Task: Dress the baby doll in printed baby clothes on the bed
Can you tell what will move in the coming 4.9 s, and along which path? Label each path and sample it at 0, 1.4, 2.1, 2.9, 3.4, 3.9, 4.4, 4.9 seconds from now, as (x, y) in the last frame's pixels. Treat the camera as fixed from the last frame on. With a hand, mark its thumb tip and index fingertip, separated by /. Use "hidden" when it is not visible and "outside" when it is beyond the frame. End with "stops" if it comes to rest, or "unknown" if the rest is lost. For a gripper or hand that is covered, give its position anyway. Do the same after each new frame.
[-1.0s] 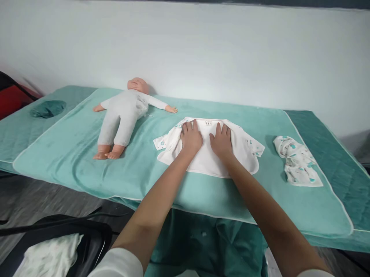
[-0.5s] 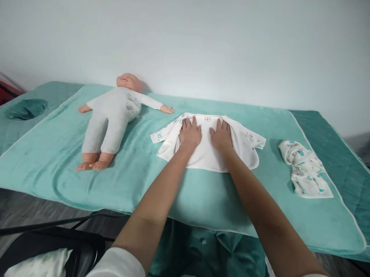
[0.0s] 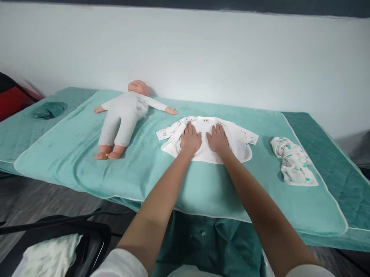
printed white baby shirt: (205, 140) (211, 139) (210, 139) (211, 139) (216, 141) (210, 140) (206, 140) (207, 140)
left hand: (200, 133)/(193, 125) (158, 122)/(157, 118) (170, 145)/(167, 138) (173, 138)/(175, 136) (191, 147)/(192, 146) (167, 142)/(164, 137) (184, 149)/(186, 146) (173, 148)/(176, 146)
right hand: (208, 134)/(213, 126) (187, 131)/(188, 125) (183, 142)/(186, 131) (185, 123)/(191, 119) (197, 126)/(201, 119) (190, 123)/(191, 119) (206, 140)/(204, 134) (221, 148)/(222, 137)

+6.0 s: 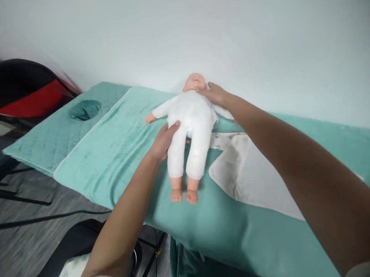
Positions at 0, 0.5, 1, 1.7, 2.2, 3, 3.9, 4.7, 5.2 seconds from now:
printed white baby shirt: (257, 177) (257, 177) (257, 177) (243, 173) (245, 174) (248, 176) (253, 173) (278, 168) (274, 168)
baby doll: (191, 122) (307, 174) (292, 174) (290, 178) (296, 182) (288, 176) (287, 170) (286, 170) (281, 167)
left hand: (180, 121)/(183, 123) (316, 183)/(293, 169) (268, 162)/(263, 165) (242, 151)/(240, 146) unknown
right hand: (196, 89)/(199, 89) (323, 123)/(323, 117) (298, 129)/(294, 121) (244, 143)/(243, 134) (249, 150)/(251, 147) (245, 144)/(245, 141) (329, 158)/(317, 149) (313, 167)/(301, 146) (313, 167)/(301, 146)

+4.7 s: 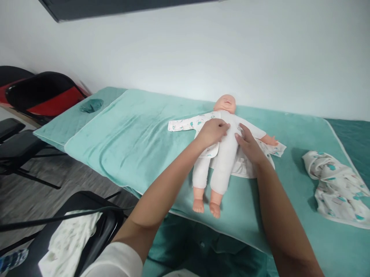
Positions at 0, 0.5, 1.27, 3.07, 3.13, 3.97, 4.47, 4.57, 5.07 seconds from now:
printed white baby shirt: (208, 135) (213, 139) (216, 141) (242, 142) (242, 140) (220, 133) (215, 134) stops
baby doll: (223, 141) (221, 139) (218, 140) (210, 139) (210, 138) (213, 145) stops
left hand: (229, 126)/(226, 132) (216, 123)/(217, 118) (254, 132)/(257, 132) (239, 125)/(244, 120) (240, 126)/(245, 119) (217, 112)/(220, 111) (190, 157)/(192, 150) (192, 161)/(193, 153) (191, 158)/(194, 158)
right hand: (234, 134)/(238, 124) (234, 134)/(238, 124) (278, 137)/(281, 127) (295, 123)/(274, 125) (288, 123)/(274, 125) (227, 150)/(225, 136) (219, 156)/(219, 141) (223, 158)/(229, 142) (237, 162)/(239, 155)

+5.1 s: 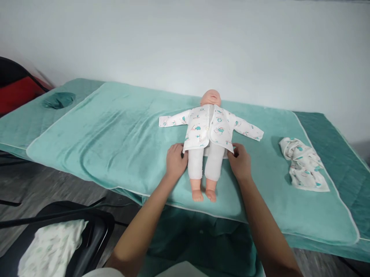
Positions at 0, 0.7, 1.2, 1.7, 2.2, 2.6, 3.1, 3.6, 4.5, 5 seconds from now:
left hand: (186, 151)/(188, 151) (181, 156)/(187, 148) (181, 154)/(186, 155) (180, 152)/(185, 149) (179, 151)/(184, 148) (180, 148)/(184, 146) (188, 149)/(191, 142) (189, 151)/(190, 146) (181, 133)/(183, 133) (192, 122)/(198, 126)
right hand: (229, 151)/(229, 145) (233, 156)/(225, 142) (219, 150)/(212, 138) (212, 114)/(217, 115) (211, 110)/(211, 112) (207, 115)/(206, 107) (202, 116)/(202, 108) (201, 114)/(198, 111) (217, 108)/(214, 105) (229, 125)/(230, 135)

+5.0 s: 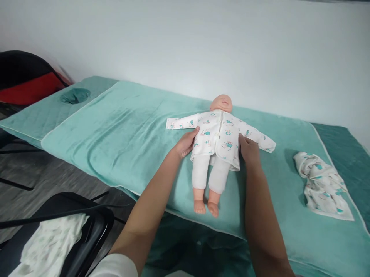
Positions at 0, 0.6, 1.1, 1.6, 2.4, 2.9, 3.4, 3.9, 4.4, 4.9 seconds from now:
printed white baby shirt: (217, 137) (223, 125) (223, 124) (223, 124) (228, 126) (231, 128) (230, 126) stops
baby doll: (215, 145) (221, 133) (224, 133) stops
left hand: (200, 127)/(206, 132) (209, 119)/(214, 120) (194, 113)/(200, 113) (177, 117)/(178, 112) (198, 149)/(200, 135) (204, 150)/(204, 137) (196, 134)/(194, 128) (203, 125)/(202, 133) (194, 127)/(189, 123) (198, 131)/(200, 125)
right hand: (239, 133)/(239, 144) (244, 124)/(236, 124) (254, 123)/(247, 125) (277, 134)/(278, 131) (238, 155)/(246, 146) (241, 153)/(245, 143) (246, 143)/(241, 142) (238, 143)/(236, 141) (254, 141)/(260, 138) (246, 144)/(244, 137)

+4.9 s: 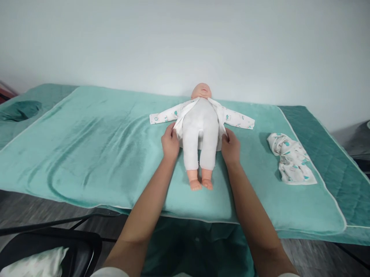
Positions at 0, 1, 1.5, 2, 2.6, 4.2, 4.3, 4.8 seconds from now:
printed white baby shirt: (201, 119) (185, 143) stops
printed white baby pants: (291, 158) (281, 162) (228, 166) (194, 190) hidden (189, 265) (194, 250) (188, 224)
left hand: (176, 130)/(177, 123) (190, 157)/(196, 152) (219, 187)/(221, 157) (181, 158)/(183, 151) unknown
right hand: (224, 135)/(222, 128) (276, 152)/(281, 145) (242, 138)/(226, 129) unknown

